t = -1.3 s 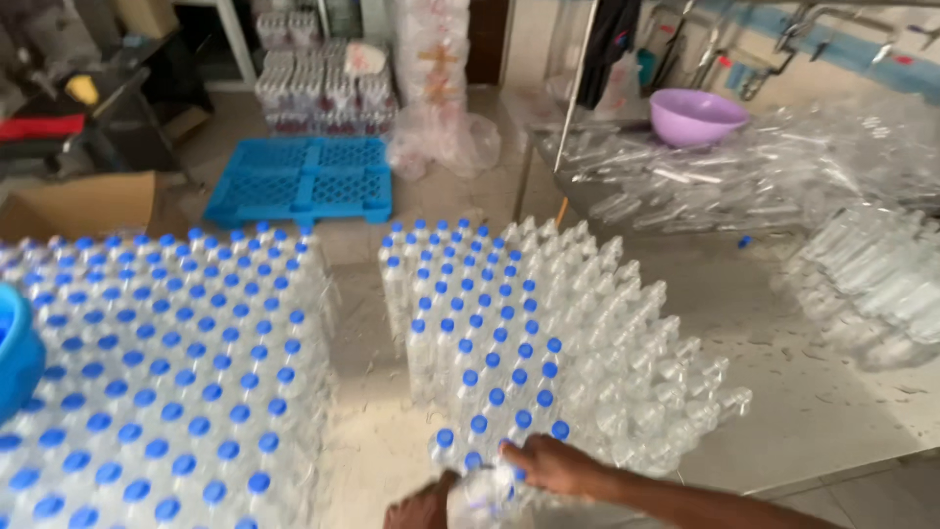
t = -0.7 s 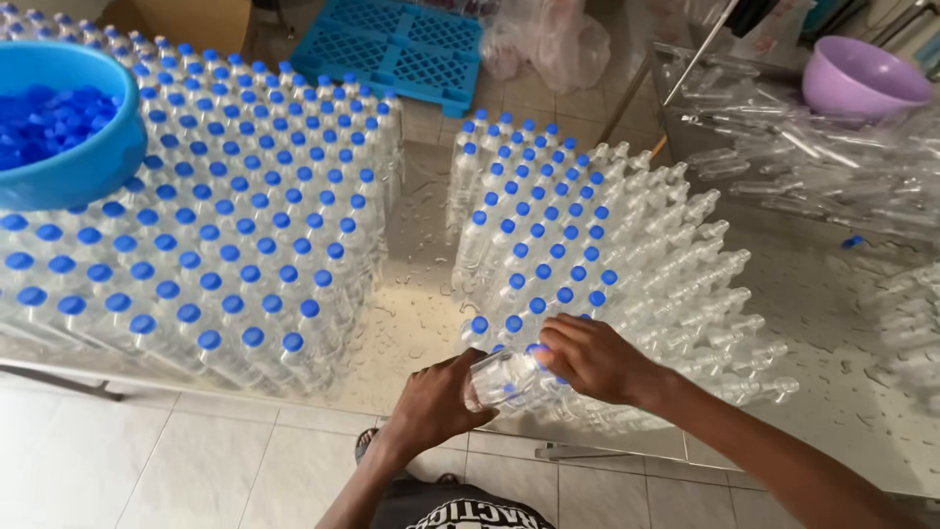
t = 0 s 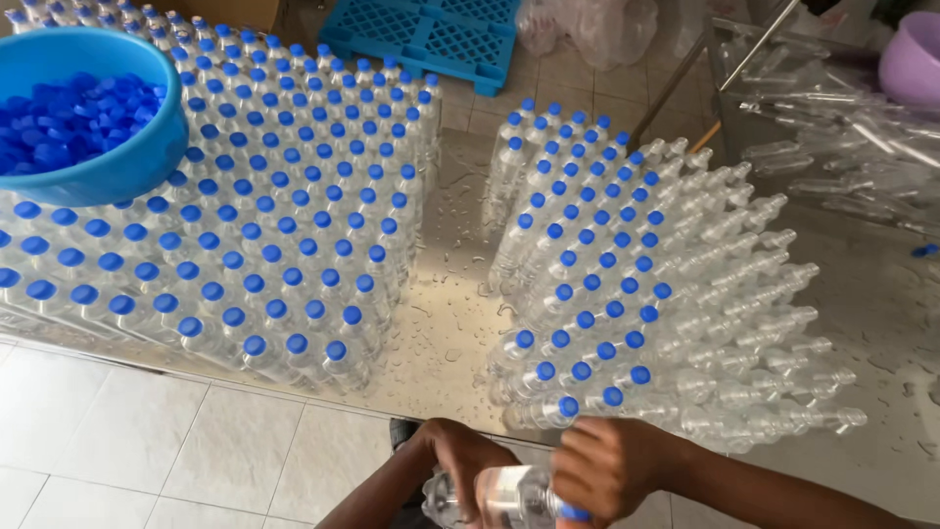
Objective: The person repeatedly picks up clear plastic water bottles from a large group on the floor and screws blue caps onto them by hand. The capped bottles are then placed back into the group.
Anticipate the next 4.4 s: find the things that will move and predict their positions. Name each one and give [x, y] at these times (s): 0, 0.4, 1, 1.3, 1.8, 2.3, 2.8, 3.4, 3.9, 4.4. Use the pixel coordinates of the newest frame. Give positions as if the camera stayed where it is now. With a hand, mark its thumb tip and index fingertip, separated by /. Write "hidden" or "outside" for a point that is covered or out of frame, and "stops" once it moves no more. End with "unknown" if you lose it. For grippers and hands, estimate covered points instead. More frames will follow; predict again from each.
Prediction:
clear bottle with blue cap: [507, 497] [497, 331] [450, 191] [417, 175] stops
clear bottle with blue cap: [501, 182] [501, 182] [501, 182] [501, 182] [505, 184] [465, 254] [464, 321] [490, 323] [515, 344] [523, 347]
left hand: [470, 526]/[525, 517] [477, 348]/[486, 302] [475, 337]/[446, 276] [465, 340]/[458, 292] [457, 350]/[466, 313] [487, 296]/[441, 229] [482, 333]/[459, 317] [505, 357]/[490, 325] [501, 390]/[509, 337] [510, 391]/[517, 338]
right hand: [554, 505]/[567, 478] [531, 285]/[544, 312] [447, 174]/[463, 179] [408, 155]/[422, 166] [508, 163]/[518, 156] [471, 237]/[467, 212] [568, 302]/[563, 268] [531, 300]/[524, 282] [544, 314]/[577, 345] [566, 333]/[561, 343]

